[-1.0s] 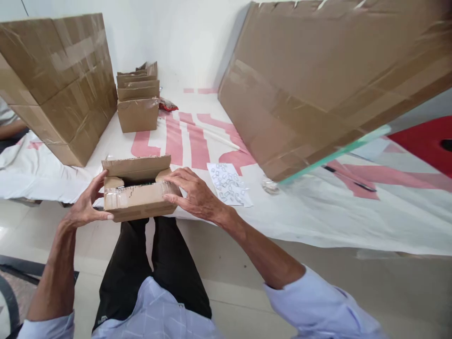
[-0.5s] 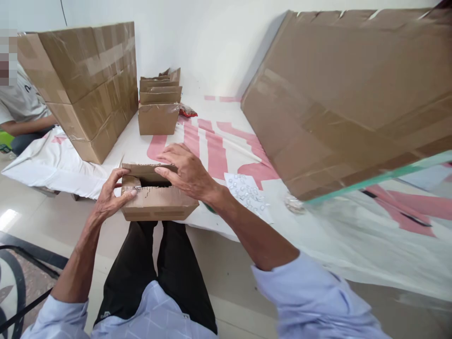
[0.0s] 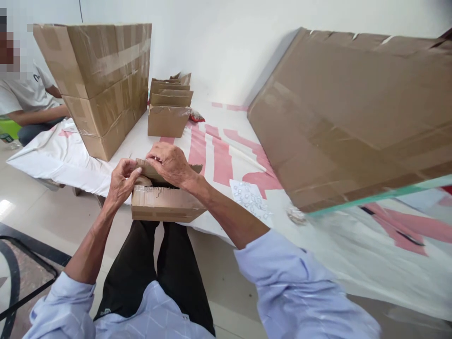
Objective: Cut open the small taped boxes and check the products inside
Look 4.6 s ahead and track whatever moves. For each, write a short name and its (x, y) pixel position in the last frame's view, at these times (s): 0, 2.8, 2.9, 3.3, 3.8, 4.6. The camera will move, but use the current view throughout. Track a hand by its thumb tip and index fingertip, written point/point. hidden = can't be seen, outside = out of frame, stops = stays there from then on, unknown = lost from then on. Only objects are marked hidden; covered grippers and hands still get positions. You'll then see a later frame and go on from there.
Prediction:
small cardboard box: (167, 195) (169, 196) (169, 196) (165, 197) (167, 199) (176, 180)
strip of clear tape: hidden hidden hidden hidden (147, 188) (252, 259)
left hand: (142, 169)/(137, 167) (141, 201)/(141, 187) (143, 201)/(141, 190) (144, 195)/(142, 188) (144, 188)/(143, 188) (204, 208)/(214, 194)

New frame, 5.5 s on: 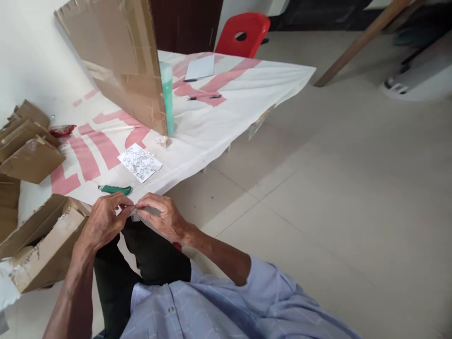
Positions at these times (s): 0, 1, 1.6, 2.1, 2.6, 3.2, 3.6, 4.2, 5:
crumpled wad of clear tape: (163, 141) (163, 141) (163, 141) (163, 141) (163, 141) (163, 141) (163, 141) (174, 160) (100, 301)
strip of clear tape: (135, 212) (183, 181) (183, 181) (185, 177) (185, 180) (183, 183) (187, 178) (199, 175) hidden
left hand: (130, 206)/(133, 212) (176, 180)/(179, 185) (180, 176)/(180, 182) (185, 176)/(182, 182) (190, 180)/(179, 182) (185, 183)/(176, 185) unknown
right hand: (136, 214)/(135, 212) (183, 183)/(177, 186) (188, 179)/(186, 174) (183, 180)/(181, 182) (190, 179)/(184, 190) (184, 182)/(182, 191) (191, 180)/(186, 188) (201, 178)/(196, 181) (103, 327)/(115, 316)

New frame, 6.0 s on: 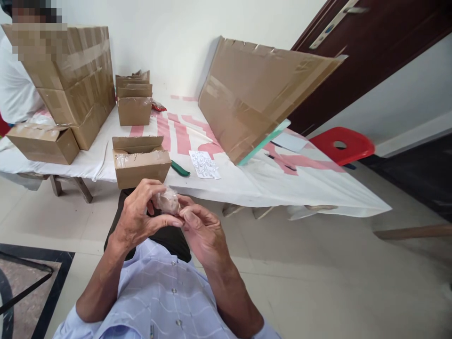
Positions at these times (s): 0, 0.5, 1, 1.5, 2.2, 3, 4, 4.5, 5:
crumpled wad of clear tape: (167, 201) (167, 205) (171, 196) (167, 198) (174, 199) (173, 204) (188, 237) (184, 234) (181, 233)
left hand: (183, 221)/(171, 196) (167, 205)/(174, 193) (165, 201)/(179, 197) (158, 200)/(161, 198) (174, 207)/(176, 205) (172, 209)/(180, 204) (189, 234)/(187, 227) (183, 225)/(187, 225) (185, 224)/(185, 229)
right hand: (185, 212)/(181, 218) (185, 216)/(181, 220) (187, 210)/(182, 215) (178, 216)/(174, 221) (192, 220)/(185, 224) (190, 221)/(185, 224) (196, 213)/(192, 217) (197, 216)/(188, 220) (196, 217)/(187, 219)

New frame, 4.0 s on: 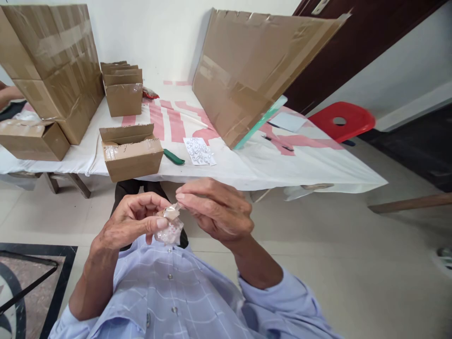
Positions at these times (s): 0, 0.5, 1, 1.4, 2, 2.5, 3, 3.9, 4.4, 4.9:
crumpled wad of clear tape: (170, 226) (166, 223) (164, 223) (166, 220) (172, 216) (167, 218) (166, 217) (165, 222) (165, 217) (157, 183)
left hand: (171, 223)/(173, 216) (165, 214)/(173, 214) (168, 213)/(171, 218) (168, 211)/(176, 214) (169, 214)/(171, 216) (166, 211)/(170, 215) (164, 214)/(176, 207) (170, 219)/(167, 220) (165, 219)/(160, 212) (158, 179)/(150, 176)
right hand: (180, 201)/(175, 205) (182, 204)/(173, 209) (180, 205)/(172, 208) (181, 208)/(171, 211) (182, 201)/(171, 205) (176, 206)/(168, 209) (173, 208)/(170, 210) (176, 205)/(183, 211) (173, 197)/(168, 202) (159, 184)/(159, 193)

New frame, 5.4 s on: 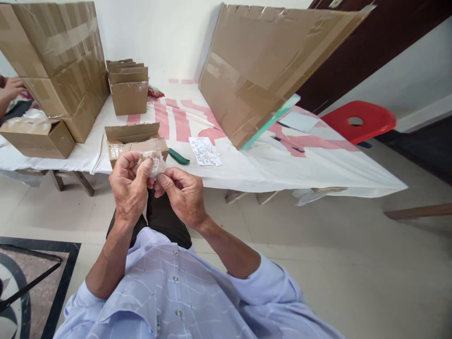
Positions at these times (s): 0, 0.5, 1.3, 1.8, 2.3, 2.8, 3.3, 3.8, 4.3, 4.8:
crumpled wad of clear tape: (153, 165) (161, 172) (164, 184) (174, 180) (237, 142) (231, 146) (230, 151) stops
left hand: (156, 156)/(143, 161) (157, 176)/(160, 177) (163, 187)/(167, 183) (181, 193)/(180, 173) (114, 147)/(110, 136) (124, 152)/(115, 141) (124, 165)/(117, 144) (118, 167)/(116, 145) (121, 170)/(116, 144) (124, 171)/(115, 142)
right hand: (154, 174)/(157, 187) (159, 174)/(153, 184) (163, 191)/(156, 190) (175, 179)/(166, 174) (237, 141)/(238, 137) (232, 139)/(229, 140) (156, 142)/(151, 145) (151, 148)/(146, 147) (152, 164)/(153, 167) (145, 158)/(141, 156)

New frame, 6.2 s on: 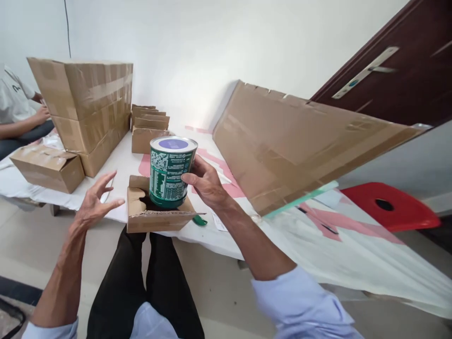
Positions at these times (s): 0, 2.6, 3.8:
small cardboard box: (158, 211) (161, 208) (185, 196)
green can: (171, 172) hidden (153, 144)
right hand: (180, 174)/(175, 157) (176, 191)/(181, 199) unknown

